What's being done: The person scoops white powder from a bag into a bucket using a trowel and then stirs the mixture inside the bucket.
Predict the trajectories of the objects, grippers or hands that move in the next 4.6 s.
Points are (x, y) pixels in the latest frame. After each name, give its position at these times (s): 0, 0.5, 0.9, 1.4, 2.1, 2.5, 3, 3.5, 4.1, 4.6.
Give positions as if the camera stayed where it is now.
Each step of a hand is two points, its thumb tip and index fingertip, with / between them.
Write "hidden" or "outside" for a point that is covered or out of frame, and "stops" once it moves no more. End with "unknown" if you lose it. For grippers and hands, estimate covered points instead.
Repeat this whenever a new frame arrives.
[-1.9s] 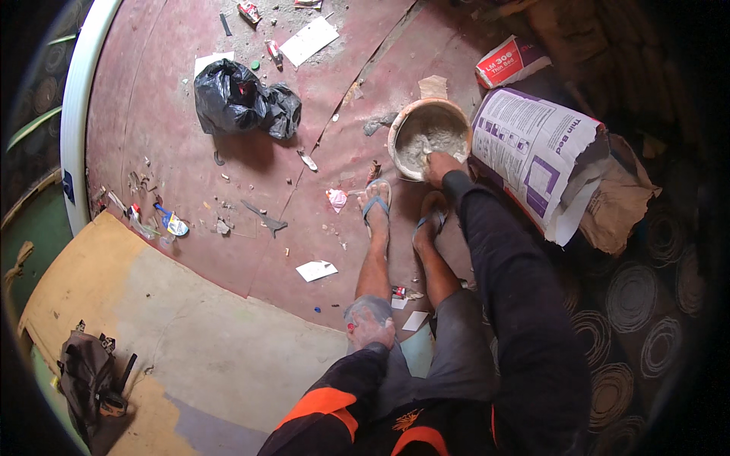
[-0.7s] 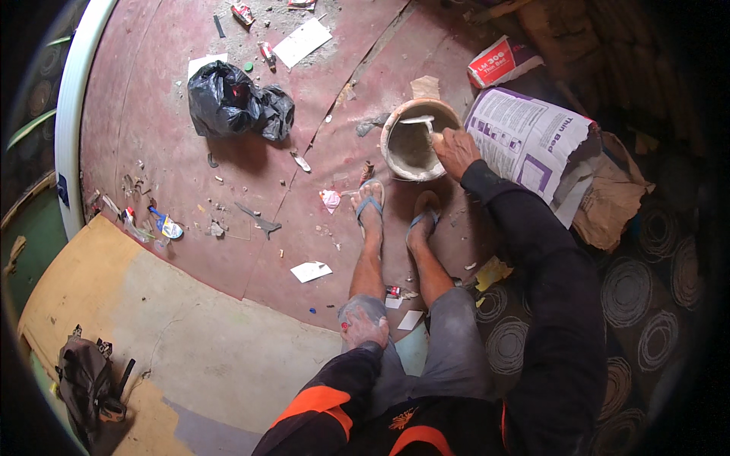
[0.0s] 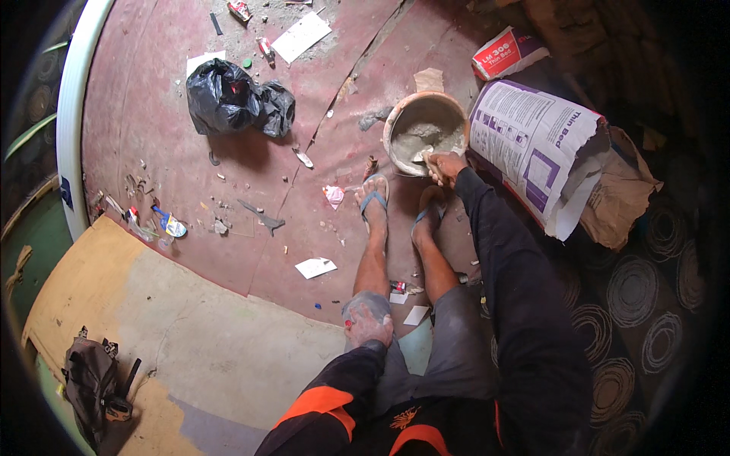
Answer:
metal trowel with wooden handle: (428, 158) (438, 137) (436, 137) (423, 144) (431, 133) (421, 147) (430, 141) stops
right hand: (428, 158)/(424, 161) (439, 160)/(442, 152) (439, 155)/(442, 150) (429, 151)/(435, 149) stops

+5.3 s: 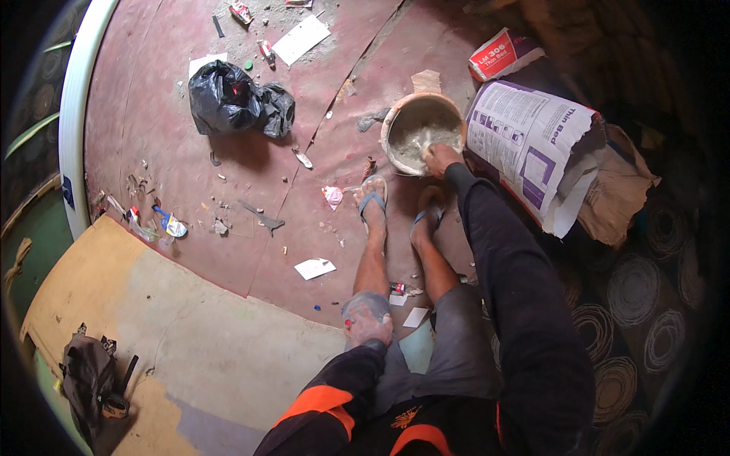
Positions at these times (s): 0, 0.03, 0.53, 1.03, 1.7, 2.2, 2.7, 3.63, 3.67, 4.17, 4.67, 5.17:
metal trowel with wooden handle: (425, 146) (421, 148) (423, 146) (432, 139) (426, 148) (439, 116) (414, 156) (421, 148) (425, 146) (435, 146) (452, 131) (417, 160)
left hand: (387, 317)/(360, 306) (387, 317)/(360, 305) (387, 318)/(359, 306) (387, 317)/(359, 306) (386, 316)/(359, 305) (386, 317)/(359, 307) (384, 317)/(358, 304) (392, 321)/(365, 308) (393, 321)/(365, 308) (391, 318)/(364, 308) (392, 180)/(394, 179) (394, 171)/(398, 170)
right hand: (428, 149)/(433, 147) (427, 151)/(431, 149) (428, 150)/(432, 148) (433, 153)/(437, 150) (434, 162)/(434, 157) (447, 131)/(448, 129) (414, 152)/(411, 156) (426, 162)/(429, 161) (431, 161)/(433, 160) (434, 163)/(437, 161) (459, 149)/(462, 143) (425, 159)/(419, 168)

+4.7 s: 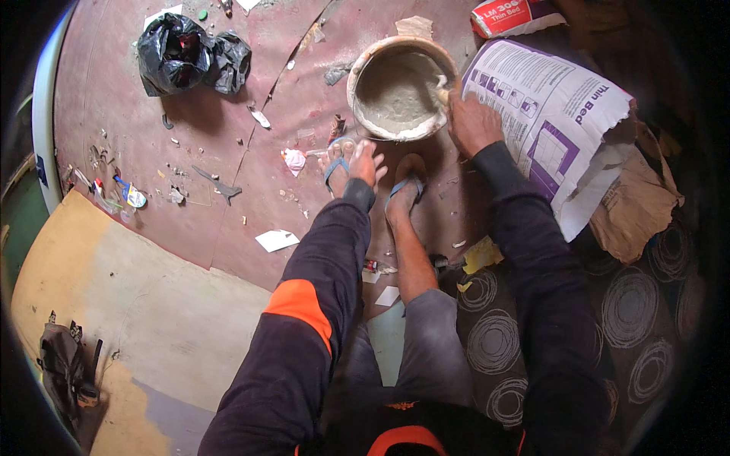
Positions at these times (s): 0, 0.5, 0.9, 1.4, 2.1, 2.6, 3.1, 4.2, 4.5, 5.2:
metal trowel with wooden handle: (443, 89) (393, 121) (410, 82) (427, 109) (433, 126) (456, 168) (435, 123) (461, 161) (471, 112) (456, 102)
small round mortar bucket: (403, 89) (403, 89) (393, 78) stops
left hand: (364, 144)/(368, 143) (366, 134)/(372, 133) (345, 109)/(350, 114) (342, 95)/(344, 100) (331, 93)/(333, 99) (330, 91)/(332, 95) (331, 92)/(332, 96) (334, 89)/(335, 94) (335, 91)/(336, 96) (338, 94)/(340, 99)
right hand: (450, 112)/(455, 105) (404, 120)/(395, 132) (430, 93)/(415, 106) (439, 145)/(452, 139) (441, 155)/(451, 144) (457, 198)/(467, 183) (445, 154)/(441, 166) (470, 189)/(469, 199) (469, 156)/(481, 149) (457, 139)/(469, 140)

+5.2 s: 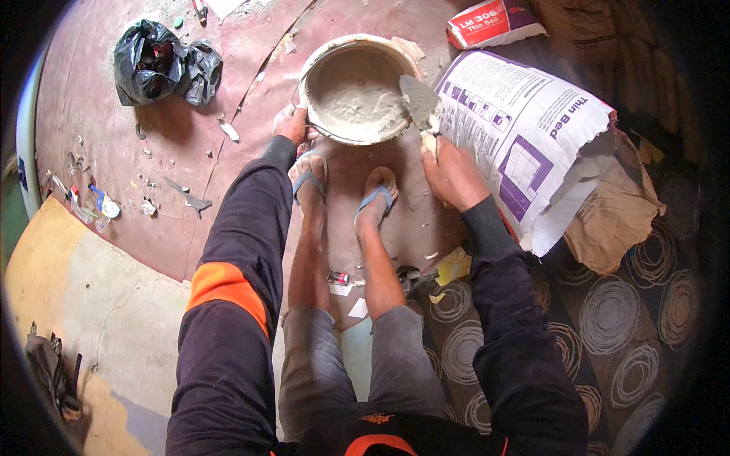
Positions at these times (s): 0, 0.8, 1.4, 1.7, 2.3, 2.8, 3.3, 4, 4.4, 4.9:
metal trowel with wooden handle: (425, 116) (444, 187) (423, 168) (443, 181) (429, 111) (405, 136) (332, 88) (403, 154) (452, 224) (562, 176)
left hand: (306, 107)/(309, 112) (299, 104)/(302, 109) (297, 107)/(299, 110) (308, 164)/(303, 163) (325, 342)/(289, 320) (315, 328)/(283, 311) (306, 324)/(276, 304) (314, 326)/(283, 307) (314, 322)/(283, 302) (307, 317)/(275, 296)
right hand: (425, 155)/(438, 154) (435, 219)/(446, 202) (430, 194)/(428, 202) (446, 214)/(454, 208) (463, 122)/(462, 119) (431, 168)/(434, 161) (331, 62)/(326, 65) (415, 175)/(409, 186) (461, 262)/(456, 262) (548, 195)/(548, 188)

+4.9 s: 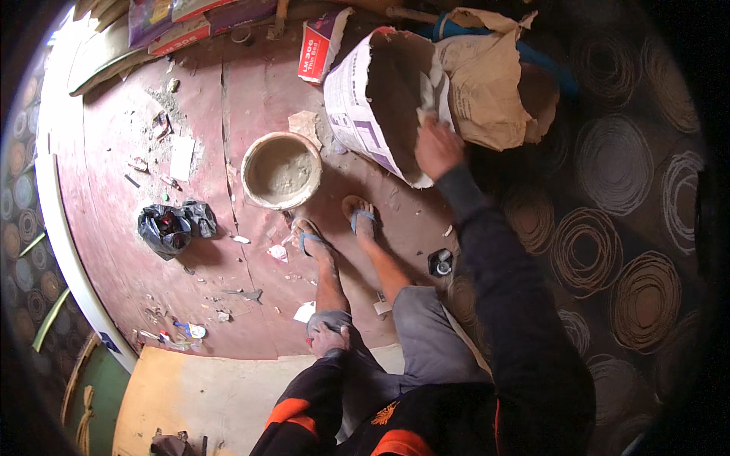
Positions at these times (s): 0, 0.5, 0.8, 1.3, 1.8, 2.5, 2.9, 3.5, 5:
metal trowel with wooden handle: (428, 103) (407, 119) (395, 118) (376, 117) (415, 120) (309, 175) (302, 177) (295, 169) (297, 175)
left hand: (344, 330)/(317, 325) (341, 329)/(314, 324) (342, 330)/(314, 325) (345, 329)/(316, 326) (347, 339)/(310, 339) (342, 339)/(315, 336) (345, 342)/(319, 337) stops
right hand: (427, 129)/(430, 121) (405, 138)/(406, 140) (389, 132)/(388, 130) (377, 126)/(378, 125) (423, 155)/(421, 148) (331, 207)/(330, 196) (308, 195)/(313, 192) (311, 184)/(315, 176) (301, 174)/(308, 166)

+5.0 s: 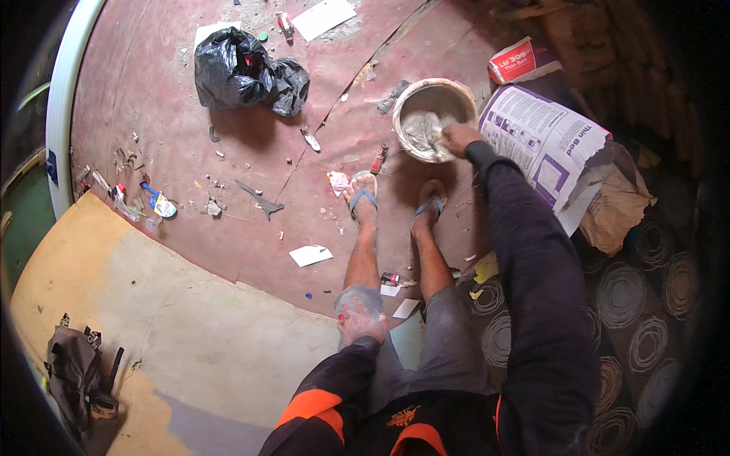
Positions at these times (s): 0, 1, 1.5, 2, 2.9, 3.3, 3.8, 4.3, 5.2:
metal trowel with wooden handle: (436, 133) (448, 129) (453, 128) (454, 127) (460, 125) (442, 126) (452, 118) (429, 143) (424, 133)
right hand: (446, 137)/(450, 135) (450, 141)/(454, 140) (452, 141)/(457, 140) (465, 136)/(470, 132) (470, 139)/(477, 133) (464, 143)/(461, 138) (469, 142)/(470, 141) (434, 139)/(429, 143) (434, 138)/(440, 135)

